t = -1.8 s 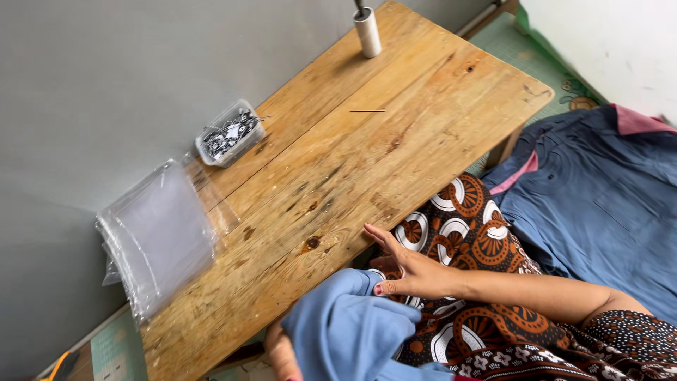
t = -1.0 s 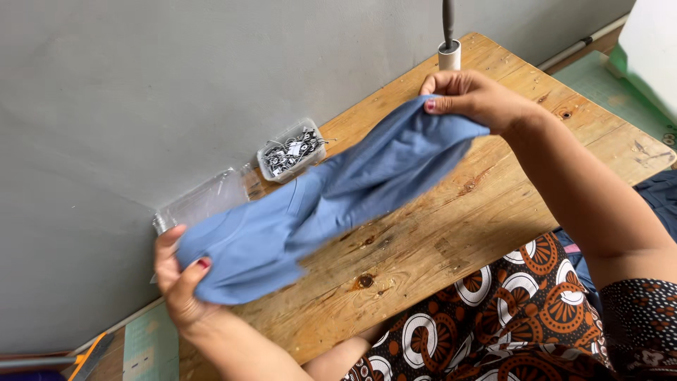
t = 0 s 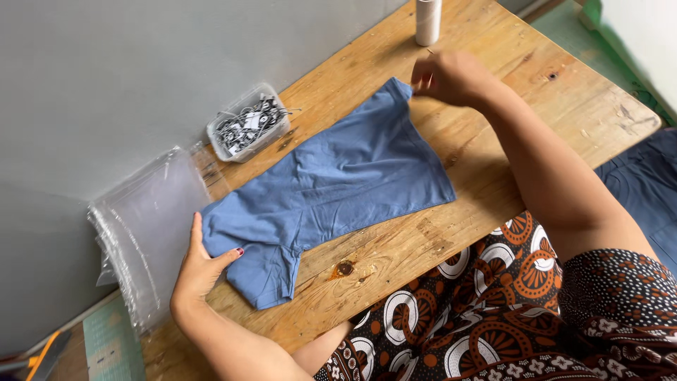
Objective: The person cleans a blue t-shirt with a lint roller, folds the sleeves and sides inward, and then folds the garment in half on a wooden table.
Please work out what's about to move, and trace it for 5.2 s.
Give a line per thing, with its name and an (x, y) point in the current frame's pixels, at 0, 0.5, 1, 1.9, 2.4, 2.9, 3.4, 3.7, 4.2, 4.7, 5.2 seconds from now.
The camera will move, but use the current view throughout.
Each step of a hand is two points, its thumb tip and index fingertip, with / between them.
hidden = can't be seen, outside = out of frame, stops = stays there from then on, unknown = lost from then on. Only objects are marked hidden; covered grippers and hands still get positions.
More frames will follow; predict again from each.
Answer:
blue t-shirt: (323, 190) (273, 194) (279, 230) (361, 201) (350, 195) stops
white lint roller: (427, 21) (427, 21) (427, 21) (427, 21) (434, 22) (415, 92) (421, 79) (401, 170) (413, 195) (433, 198) (461, 184)
thin wooden stick: (425, 97) (433, 81) (441, 67) stops
left hand: (240, 250)/(196, 213) (132, 195)/(118, 185) (144, 348)/(107, 312) (303, 200)/(274, 178) (307, 215)/(285, 192) (341, 254)/(315, 201) stops
right hand: (417, 93)/(418, 88) (406, 93)/(404, 91) (503, 72)/(499, 74) (392, 133)/(383, 101) outside (458, 131)/(441, 116) (459, 110)/(452, 98) (451, 191)/(439, 181) (467, 224)/(453, 211) (487, 229)/(474, 221) (510, 222)/(499, 206)

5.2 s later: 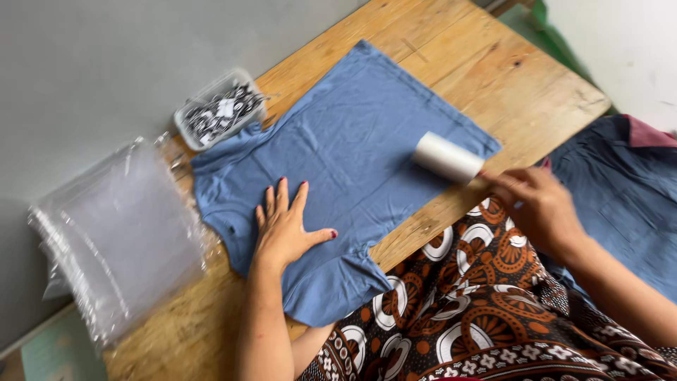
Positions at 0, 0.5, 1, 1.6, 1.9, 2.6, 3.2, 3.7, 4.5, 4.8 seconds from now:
white lint roller: (449, 159) (348, 187) (330, 112) (284, 180) (277, 147) (282, 127) (273, 149) (260, 173) (252, 138) (287, 192)
clear plastic bag: (148, 228) (148, 228) (148, 228) (148, 228) (148, 228) (175, 238) (152, 243) stops
left hand: (334, 233)/(304, 183) (322, 232)/(292, 183) (327, 239)/(294, 189) (383, 255)/(367, 199) (413, 280)/(405, 219) (235, 200)/(189, 192) (216, 205)/(217, 206) (337, 246)/(327, 216) (284, 217)/(290, 211) (232, 221)/(249, 193)
right hand: (497, 191)/(487, 176) (397, 185)/(378, 184) (379, 118)/(365, 115) (326, 165)/(313, 165) (322, 144)/(302, 140) (326, 138)/(312, 127) (318, 153)/(305, 145) (302, 164)/(290, 160) (300, 140)/(282, 133) (325, 169)/(309, 171)

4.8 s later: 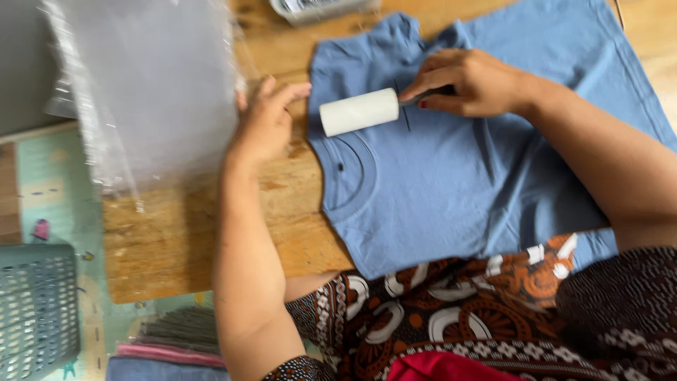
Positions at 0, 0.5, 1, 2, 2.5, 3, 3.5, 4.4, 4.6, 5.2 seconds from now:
white lint roller: (360, 112) (352, 153) (369, 210) (388, 216) (350, 284) (377, 266) (521, 79) (671, 69) (569, 150) (582, 183)
left hand: (278, 118)/(309, 91) (281, 110)/(312, 103) (270, 114)/(304, 108) (307, 109)/(293, 92) (310, 108)/(291, 90) unknown
right hand: (423, 105)/(403, 99) (411, 141)/(390, 139) (419, 180)/(397, 183) (456, 220)/(432, 211) (419, 273)/(393, 266) (446, 269)/(423, 255) (559, 139)/(556, 117) (660, 139)/(669, 118) (611, 208)/(618, 187) (622, 238)/(634, 216)

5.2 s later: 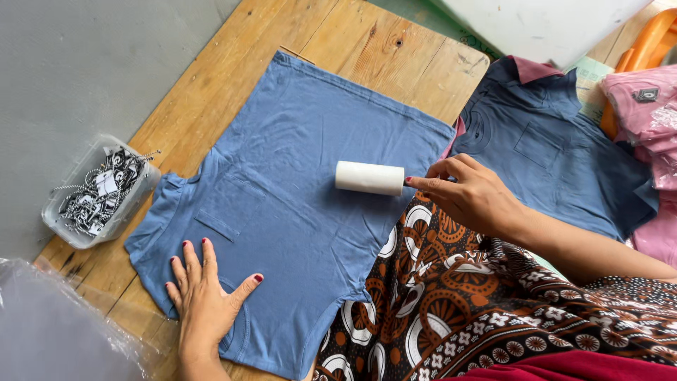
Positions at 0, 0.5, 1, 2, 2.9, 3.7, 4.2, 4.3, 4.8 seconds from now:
white lint roller: (370, 178) (298, 148) (251, 126) (325, 145) (380, 78) (235, 141) (238, 93) stops
left hand: (256, 276)/(202, 241) (259, 280)/(223, 242) (246, 275)/(202, 241) (279, 282)/(225, 238) (283, 282)/(228, 238) (338, 316)/(313, 241) (260, 277)/(239, 248) (200, 270)/(176, 254) (154, 282)/(144, 288)
right hand: (425, 187)/(411, 173) (353, 151)/(332, 141) (301, 123)/(284, 123) (378, 158)/(361, 148) (424, 105)/(411, 91) (288, 134)/(276, 133) (290, 96)/(269, 88) (295, 96)/(272, 87) (288, 100)/(270, 93)

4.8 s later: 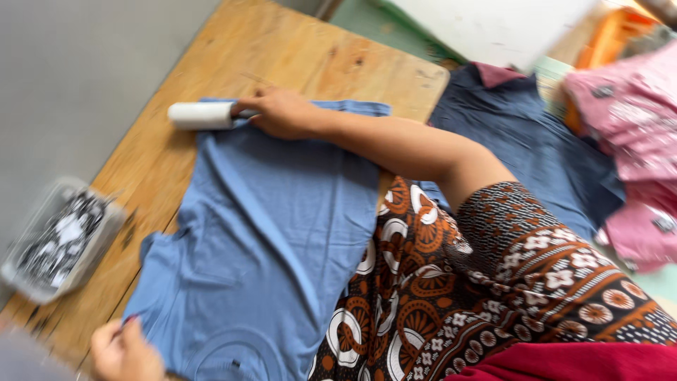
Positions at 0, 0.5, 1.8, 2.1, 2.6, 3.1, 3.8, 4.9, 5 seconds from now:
blue t-shirt: (270, 238) (267, 241) (232, 256) stops
white lint roller: (201, 115) (189, 123) (177, 125) (196, 165) (147, 222) (111, 323) (123, 287) (156, 366) outside
left hand: (133, 316)/(122, 324) (52, 371)/(51, 348) (196, 321)/(128, 297) (203, 316)/(138, 294) (308, 318)/(266, 263) (313, 321)/(270, 268) (131, 333)/(104, 317) (14, 374)/(39, 319) (17, 362)/(39, 309)
right hand: (251, 120)/(232, 114) (244, 126)/(222, 119) (233, 123)/(208, 117) (245, 143)/(222, 144) (208, 199)/(180, 200) (150, 282)/(135, 288) (174, 256)/(151, 259) (203, 315)/(180, 333) (236, 348)/(219, 362)

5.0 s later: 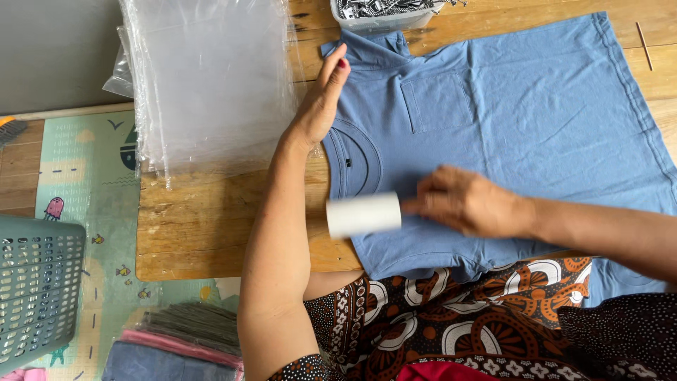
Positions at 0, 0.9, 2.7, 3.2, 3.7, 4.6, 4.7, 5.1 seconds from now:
white lint roller: (364, 215) (419, 119) (432, 117) (467, 81) (447, 134) (393, 245) (398, 242) (550, 165)
left hand: (341, 62)/(345, 44) (505, 206)/(509, 190) outside unknown
right hand: (428, 214)/(404, 207) (471, 129)/(455, 119) (483, 126)/(468, 115) (527, 108)/(515, 90) (516, 175)/(502, 150) (461, 266)/(439, 254) (457, 267)/(438, 252) (594, 219)/(586, 200)

